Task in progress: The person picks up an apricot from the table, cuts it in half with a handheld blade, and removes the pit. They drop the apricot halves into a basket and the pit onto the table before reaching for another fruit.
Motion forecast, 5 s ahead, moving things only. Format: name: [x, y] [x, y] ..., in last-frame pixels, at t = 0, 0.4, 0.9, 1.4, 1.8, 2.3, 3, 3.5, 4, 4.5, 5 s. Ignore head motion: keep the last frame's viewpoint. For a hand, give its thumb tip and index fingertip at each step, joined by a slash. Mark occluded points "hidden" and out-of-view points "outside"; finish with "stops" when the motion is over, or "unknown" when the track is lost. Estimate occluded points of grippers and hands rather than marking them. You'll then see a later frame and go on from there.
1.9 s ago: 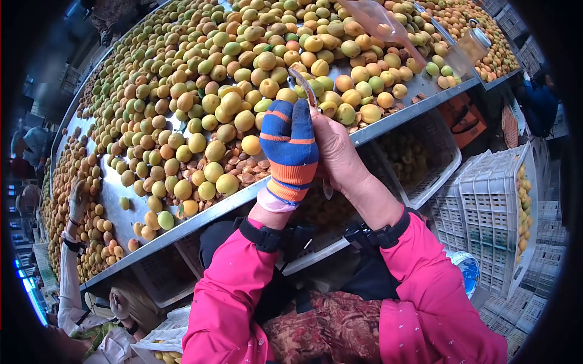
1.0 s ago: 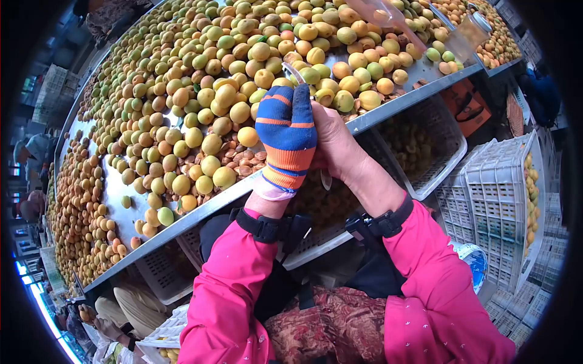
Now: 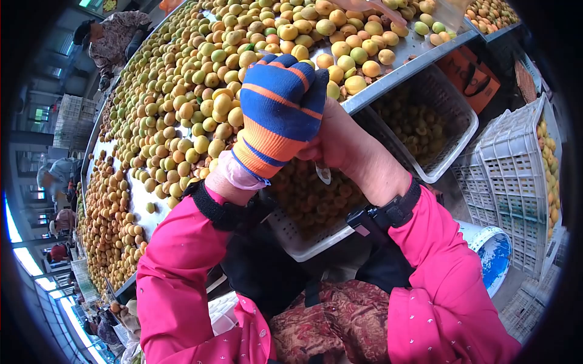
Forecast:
red-handled curved knife: [314, 114] [316, 109] [307, 85] [273, 93] [312, 62] [344, 43] [339, 48] [355, 47] [343, 54] [326, 53] [283, 90]
yellow-green apricot half with pit: hidden hidden [247, 114] [254, 113] [271, 107] [316, 120] [316, 118] [316, 116] [320, 121] [310, 122] [270, 102]
left hand: [318, 76]/[306, 85] [329, 82]/[319, 85] [224, 93]/[241, 103] [226, 100]/[248, 97] [256, 97]/[277, 94] [302, 102]/[310, 102] [318, 112]/[318, 108] [310, 106]/[314, 110] [321, 136]/[318, 114] [303, 108]/[319, 110] [248, 97]/[271, 89]
right hand: [292, 86]/[294, 110] [291, 80]/[283, 98] [296, 67]/[293, 88] [250, 115]/[255, 99] [298, 51]/[295, 69] [331, 28]/[328, 64] [329, 33]/[327, 63] [348, 30]/[341, 60] [335, 37]/[331, 68] [314, 39]/[316, 72] [262, 101]/[271, 93]

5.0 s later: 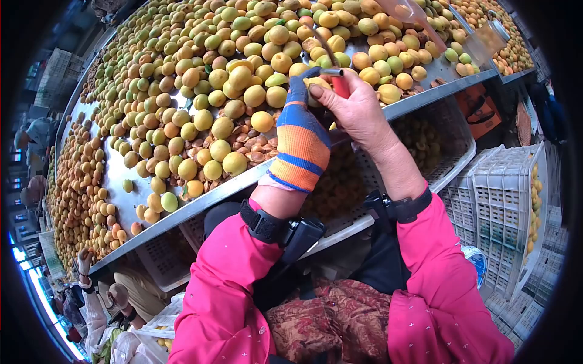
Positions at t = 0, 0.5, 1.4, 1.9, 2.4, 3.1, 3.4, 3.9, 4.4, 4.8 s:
red-handled curved knife: [338, 82] [429, 68] [395, 61] [394, 61] [362, 68] [419, 61] [433, 73] [403, 74] [408, 64] [408, 73]
yellow-green apricot half with pit: [316, 90] [329, 108] [352, 120] [348, 126] [319, 93] [322, 98] [351, 111] [354, 117] [348, 112] [350, 111]
left hand: [292, 77]/[317, 76] [311, 88]/[334, 94] [349, 128]/[345, 102] [343, 103]/[354, 109] [299, 78]/[322, 77] [307, 76]/[332, 83] [333, 87]/[346, 90] [341, 102]/[341, 99] [327, 96]/[340, 106] [342, 118]/[336, 98]
right hand: [315, 88]/[317, 80] [435, 52]/[404, 70] [388, 44]/[379, 78] [387, 44]/[376, 83] [346, 59]/[344, 72] [415, 48]/[393, 64] [435, 55]/[405, 81] [393, 54]/[378, 78] [405, 46]/[387, 76] [409, 51]/[390, 83]

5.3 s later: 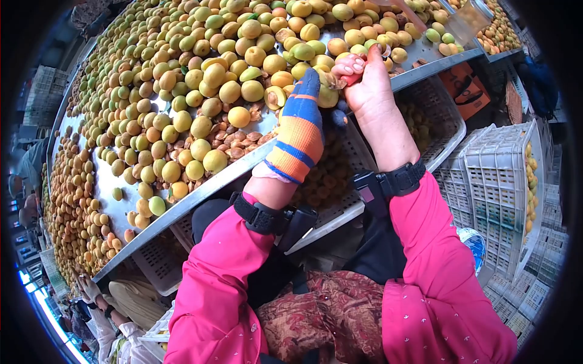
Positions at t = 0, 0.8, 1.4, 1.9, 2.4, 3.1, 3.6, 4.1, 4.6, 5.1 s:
red-handled curved knife: [364, 71] [384, 46] [442, 73] [460, 85] [452, 90] [442, 97] [435, 74] [402, 52] [387, 41] [388, 37]
yellow-green apricot half with pit: [326, 93] [317, 99] [357, 182] hidden hidden hidden hidden hidden hidden hidden
left hand: [309, 74]/[322, 72] [315, 88]/[331, 79] [358, 166]/[367, 175] [331, 179]/[330, 180] [289, 174]/[292, 175] [388, 188]/[389, 186] [287, 193]/[293, 189] [187, 82]/[182, 77] [240, 139]/[239, 123] [232, 115]/[227, 99]
right hand: [377, 45]/[361, 57] [386, 22]/[374, 26] [462, 58]/[452, 58] [477, 69]/[469, 71] [460, 59]/[452, 61] [474, 67]/[463, 69] [442, 52]/[433, 58] [403, 37]/[395, 42] [378, 33]/[377, 41] [375, 28]/[376, 35]

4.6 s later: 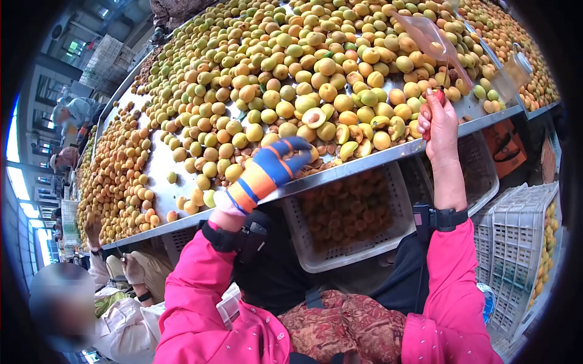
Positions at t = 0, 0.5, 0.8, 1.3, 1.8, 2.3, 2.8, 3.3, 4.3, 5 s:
red-handled curved knife: [436, 98] [438, 94] [441, 96] [452, 98] [418, 95] [379, 98] [378, 115] [374, 122] [357, 116] [367, 115]
green apricot: hidden hidden hidden hidden [373, 86] [352, 103] [330, 92] [322, 98] [331, 98] [339, 97]
left hand: [308, 157]/[309, 144] [304, 136]/[301, 122] [371, 101]/[367, 84] [374, 95]/[385, 88] [370, 80]/[376, 78] [362, 112]/[351, 85] [338, 98]/[327, 79] [329, 107]/[326, 83] [322, 90]/[336, 88] [342, 98]/[340, 89]
right hand: [430, 90]/[429, 97] [428, 86]/[429, 91] [431, 86]/[432, 94] [442, 87]/[441, 93] [398, 101]/[400, 88] [371, 104]/[363, 99] [369, 116]/[377, 126] [365, 123]/[377, 134] [351, 120]/[354, 134] [364, 117]/[369, 134]

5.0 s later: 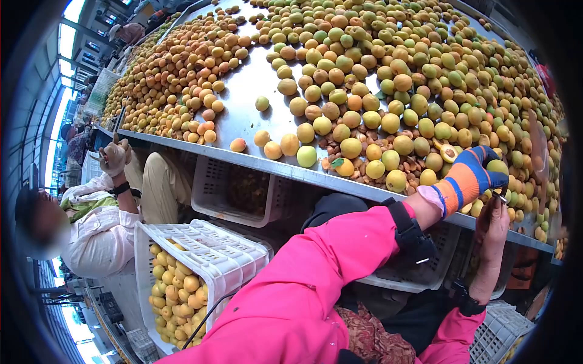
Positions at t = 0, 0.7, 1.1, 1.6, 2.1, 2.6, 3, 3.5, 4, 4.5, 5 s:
red-handled curved knife: [499, 197] [494, 197] [486, 193] [491, 196] [499, 212] [521, 210] [518, 208] [513, 206] [505, 199] [508, 200] [513, 203]
green apricot: [496, 170] [497, 175] [492, 164] [492, 165] [495, 162] [506, 207] [498, 207] [501, 206] [501, 200] [500, 195] hidden
left hand: [502, 177]/[498, 164] [499, 173]/[499, 175] [495, 163]/[495, 161] [498, 166]/[495, 162] [498, 163]/[490, 153] [508, 201]/[509, 191] [497, 192]/[496, 174] [503, 195]/[505, 184] [504, 192]/[502, 194] [502, 186]/[504, 181] [508, 195]/[507, 190]
right hand: [499, 198]/[488, 209] [490, 196]/[482, 195] [482, 197]/[478, 194] [483, 196]/[475, 189] [497, 201]/[487, 206] [521, 207]/[512, 203] [517, 206]/[508, 201] [514, 203]/[502, 203] [510, 201]/[489, 194] [509, 198]/[495, 195] [513, 198]/[501, 202]

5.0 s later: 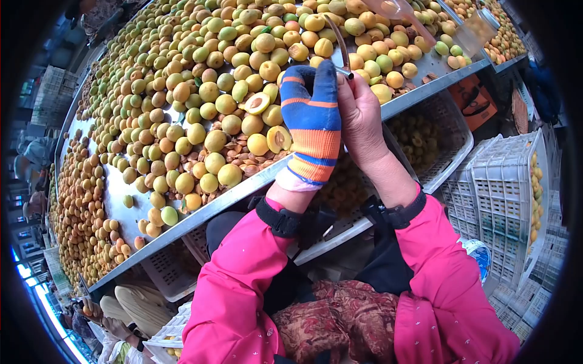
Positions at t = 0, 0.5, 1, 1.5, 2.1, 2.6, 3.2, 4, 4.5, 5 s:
red-handled curved knife: [347, 77] [341, 87] [328, 113] [345, 80] [325, 95] [328, 90] [349, 76] [380, 67] [423, 73] [397, 55]
green apricot: hidden hidden hidden [287, 100] [291, 96] [289, 98] [325, 97] [265, 94] [305, 81] [305, 81]
green apricot half: hidden hidden hidden [326, 84] [314, 104] [318, 97] [337, 76] [361, 76] [401, 79] hidden
left hand: [331, 78]/[326, 74] [340, 83]/[333, 89] [350, 94]/[339, 101] [254, 80]/[283, 80] [245, 66]/[280, 78] [247, 75]/[277, 80] [313, 70]/[324, 79] [259, 69]/[265, 58] [193, 73]/[222, 58] [147, 103]/[160, 86]
right hand: [334, 76]/[332, 91] [339, 82]/[312, 98] [334, 84]/[320, 110] [331, 79]/[326, 86] [302, 109]/[303, 92] [300, 105]/[317, 87] [334, 70]/[328, 82] [371, 57]/[364, 75] [406, 70]/[406, 73] [388, 61]/[397, 59]

